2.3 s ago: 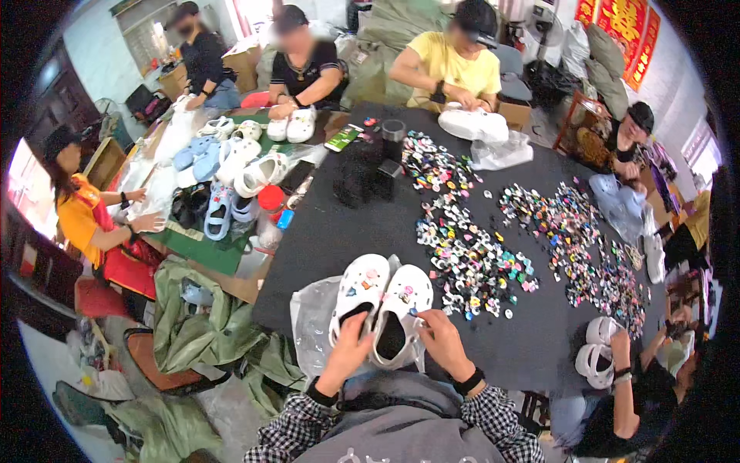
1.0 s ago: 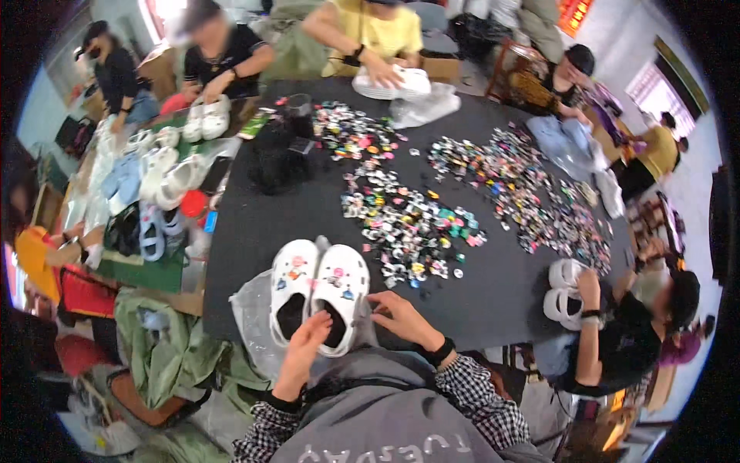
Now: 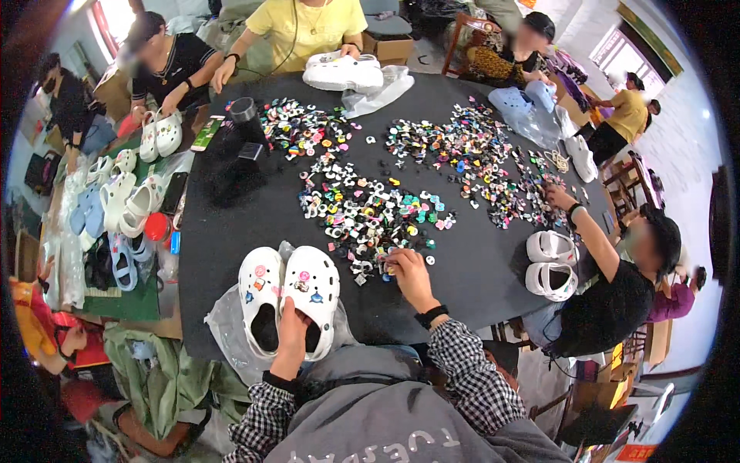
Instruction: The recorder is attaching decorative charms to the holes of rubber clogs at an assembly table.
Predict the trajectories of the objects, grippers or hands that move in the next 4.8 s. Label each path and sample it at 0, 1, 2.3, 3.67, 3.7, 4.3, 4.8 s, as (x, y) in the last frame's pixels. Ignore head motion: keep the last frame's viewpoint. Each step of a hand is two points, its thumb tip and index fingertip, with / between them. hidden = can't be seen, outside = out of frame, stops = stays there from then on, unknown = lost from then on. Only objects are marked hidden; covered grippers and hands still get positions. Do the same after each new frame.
white rubber clog with charms: (311, 297) (317, 290) (313, 293) (320, 287) (321, 287) (319, 287) (312, 294)
left hand: (286, 297)/(300, 289) (307, 287)/(326, 285) (297, 287)/(311, 285) (309, 283)/(330, 284) (309, 283)/(331, 284) (300, 292)/(316, 287) (289, 294)/(299, 286)
right hand: (396, 266)/(392, 261) (411, 242)/(409, 234) (397, 248)/(398, 240) (410, 242)/(411, 235) (410, 242)/(411, 235) (396, 251)/(393, 245) (403, 251)/(399, 247)

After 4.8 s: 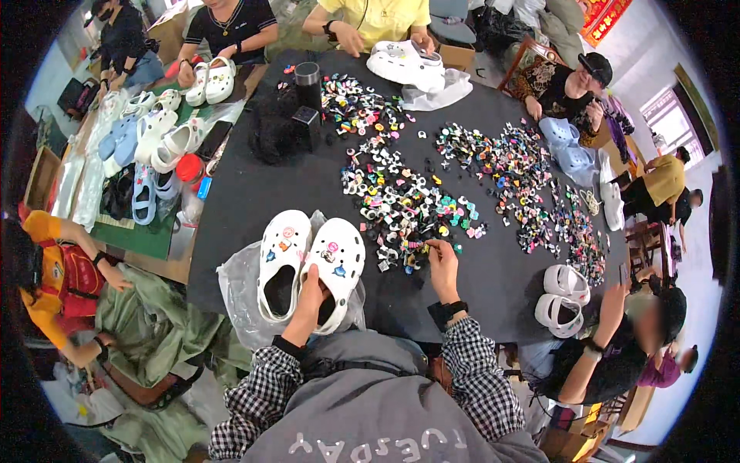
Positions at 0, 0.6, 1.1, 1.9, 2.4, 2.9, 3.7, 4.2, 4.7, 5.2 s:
left hand: (312, 263)/(323, 258) (315, 261)/(329, 253) (335, 267)/(339, 255) (335, 271)/(340, 257) stops
right hand: (433, 249)/(430, 244) (429, 252)/(422, 245) (431, 256)/(423, 251) (438, 264)/(437, 256) (446, 256)/(447, 254) (450, 234)/(450, 227) (418, 236)/(422, 222) (419, 233)/(413, 230) (426, 222)/(427, 219) (420, 221)/(415, 215)

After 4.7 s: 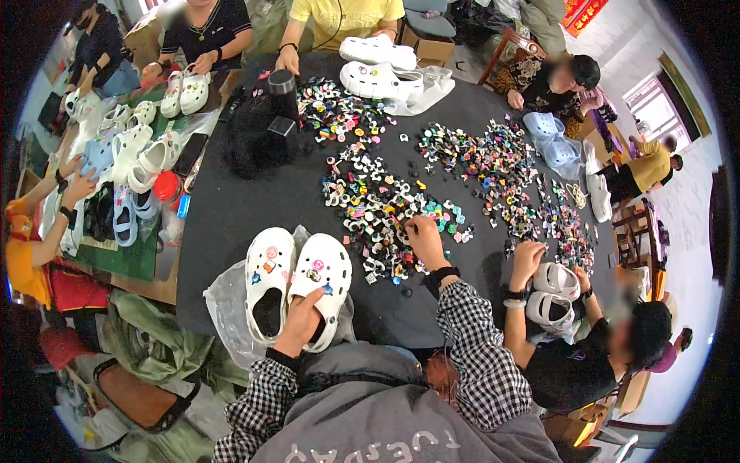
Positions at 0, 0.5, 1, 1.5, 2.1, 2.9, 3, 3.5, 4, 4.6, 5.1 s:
right hand: (409, 228)/(410, 225) (403, 229)/(398, 223) (407, 219)/(403, 212) (410, 211)/(410, 210) (419, 220)/(416, 211) (398, 211)/(397, 208) (399, 212)/(398, 208) (403, 219)/(401, 212) (394, 240)/(398, 223) (396, 218)/(397, 209) (406, 213)/(398, 210)

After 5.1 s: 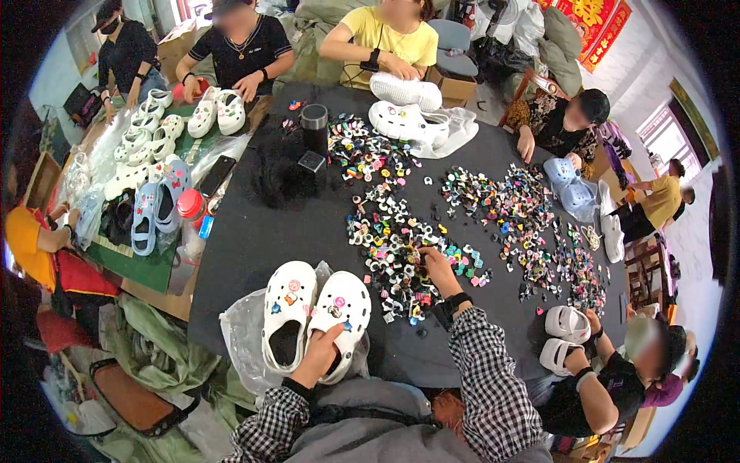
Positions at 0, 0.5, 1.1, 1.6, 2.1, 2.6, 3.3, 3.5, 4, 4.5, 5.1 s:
round white and yellow charm: hidden hidden hidden hidden hidden hidden (437, 272) (462, 285) (471, 296) (470, 297) hidden
right hand: (427, 256)/(419, 251) (422, 254)/(416, 252) (412, 264)/(415, 257) (417, 254)/(411, 244) (415, 254)/(413, 243) (417, 266)/(416, 257) (442, 277)/(441, 268) (466, 289)/(467, 280) (473, 299)/(475, 295) (467, 299)/(469, 291) (397, 293)/(401, 276)

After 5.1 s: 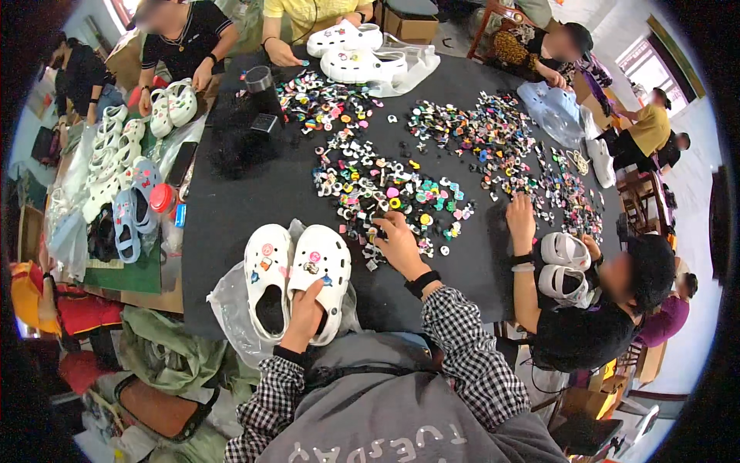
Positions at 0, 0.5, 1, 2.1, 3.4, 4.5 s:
right hand: (377, 239)/(377, 220) (366, 217)/(360, 204) (391, 213)/(386, 193) (372, 202)/(364, 187) (371, 226)/(374, 220) (376, 219)/(373, 211)

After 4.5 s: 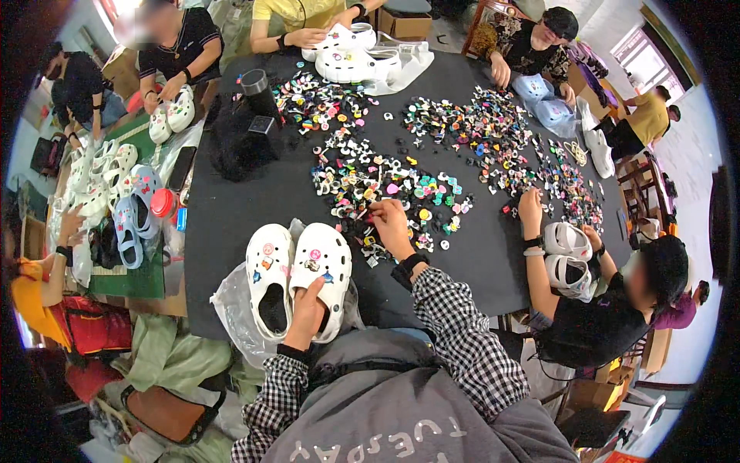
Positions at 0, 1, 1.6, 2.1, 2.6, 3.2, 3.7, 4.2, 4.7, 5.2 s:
right hand: (376, 216)/(373, 208) (441, 222)/(441, 214) (401, 238)/(399, 235) (435, 224)/(435, 218) (409, 249)/(408, 238) (395, 249)/(393, 238) (399, 244)/(395, 237) (403, 240)/(402, 225) (386, 235)/(378, 231) (385, 228)/(382, 220)

